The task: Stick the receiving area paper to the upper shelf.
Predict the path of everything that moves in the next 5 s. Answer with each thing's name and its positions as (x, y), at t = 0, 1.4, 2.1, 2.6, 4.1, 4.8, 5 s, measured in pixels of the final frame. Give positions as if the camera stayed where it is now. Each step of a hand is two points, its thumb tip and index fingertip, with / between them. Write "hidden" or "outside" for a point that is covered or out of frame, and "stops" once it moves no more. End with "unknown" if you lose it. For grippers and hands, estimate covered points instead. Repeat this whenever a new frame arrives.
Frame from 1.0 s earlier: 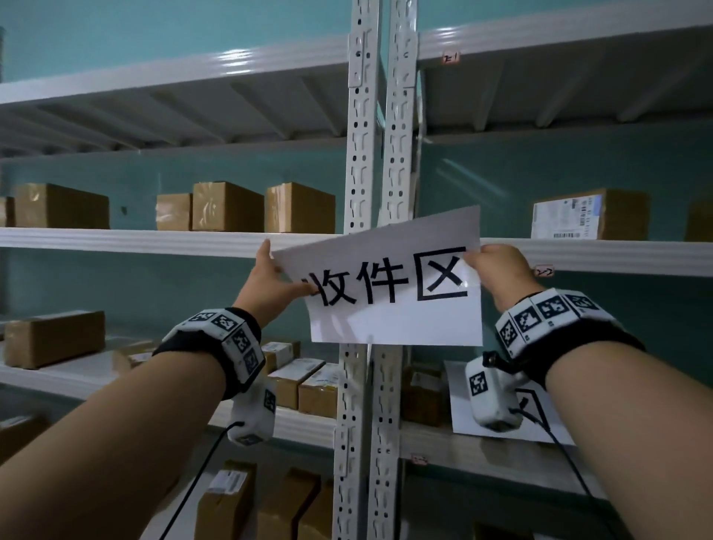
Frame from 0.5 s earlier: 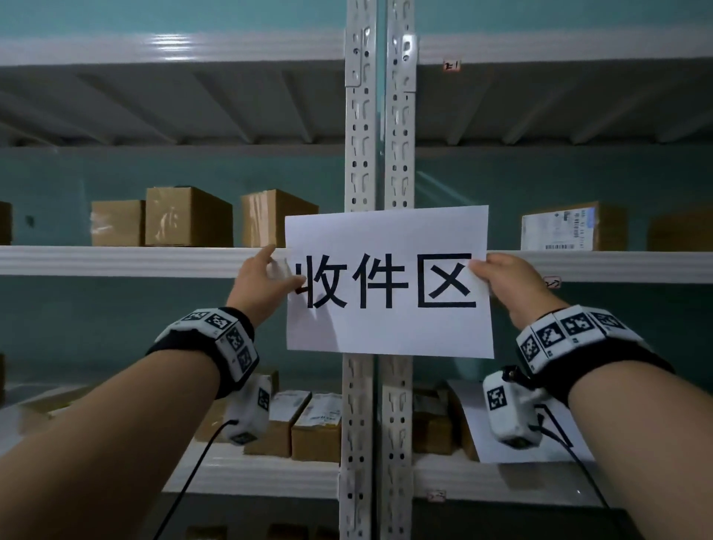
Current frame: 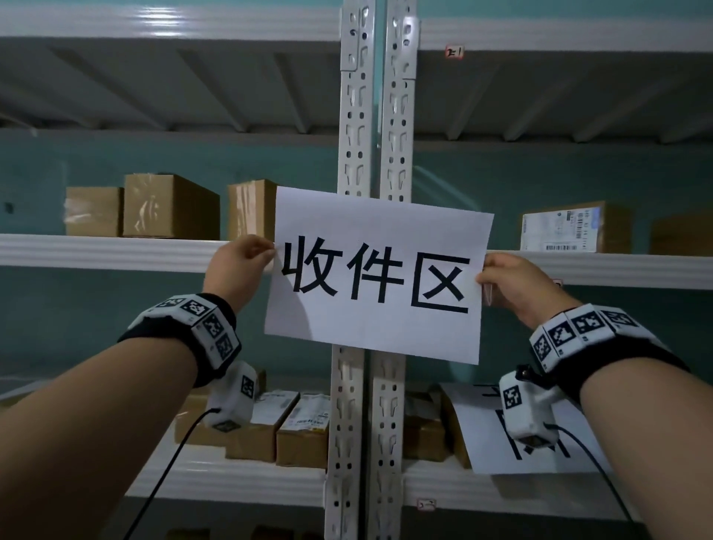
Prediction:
white paper sign printed 收件区: (377, 274) (388, 259) stops
left hand: (272, 247)/(277, 247) (283, 240)/(278, 240) (274, 241)/(269, 238) (276, 244)/(269, 242) (275, 249)/(253, 247) (368, 247)/(360, 220) (465, 294)/(464, 258)
right hand: (477, 279)/(464, 273) (502, 259)/(500, 261) (500, 255)/(508, 252) (500, 254)/(509, 251) (501, 258)/(522, 241) (514, 260)/(533, 228) (483, 261)/(485, 228)

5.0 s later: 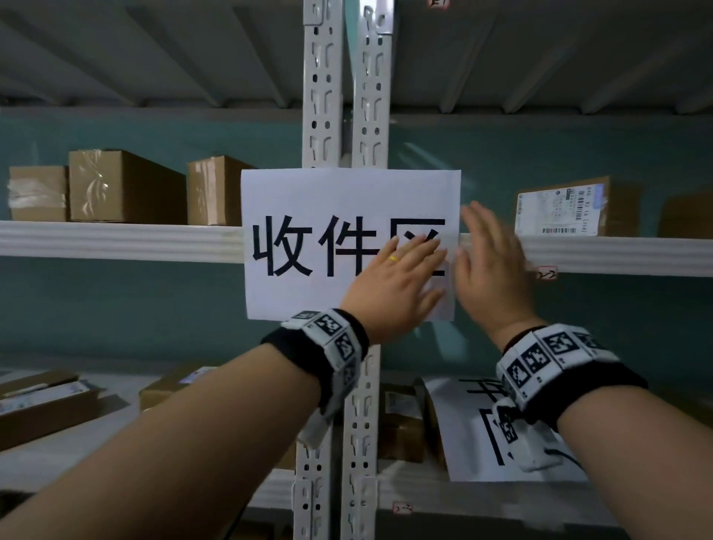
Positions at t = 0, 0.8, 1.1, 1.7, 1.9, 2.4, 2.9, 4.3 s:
left hand: (442, 284)/(443, 243) (445, 309)/(441, 254) (445, 308)/(441, 251) (453, 301)/(447, 246) (447, 303)/(443, 250) (413, 306)/(410, 250) (262, 282)/(264, 241) (213, 307)/(211, 252)
right hand: (465, 246)/(467, 207) (446, 290)/(458, 236) (450, 289)/(465, 236) (471, 290)/(495, 233) (456, 296)/(465, 241) (477, 270)/(477, 228) (278, 268)/(276, 227) (305, 290)/(321, 246)

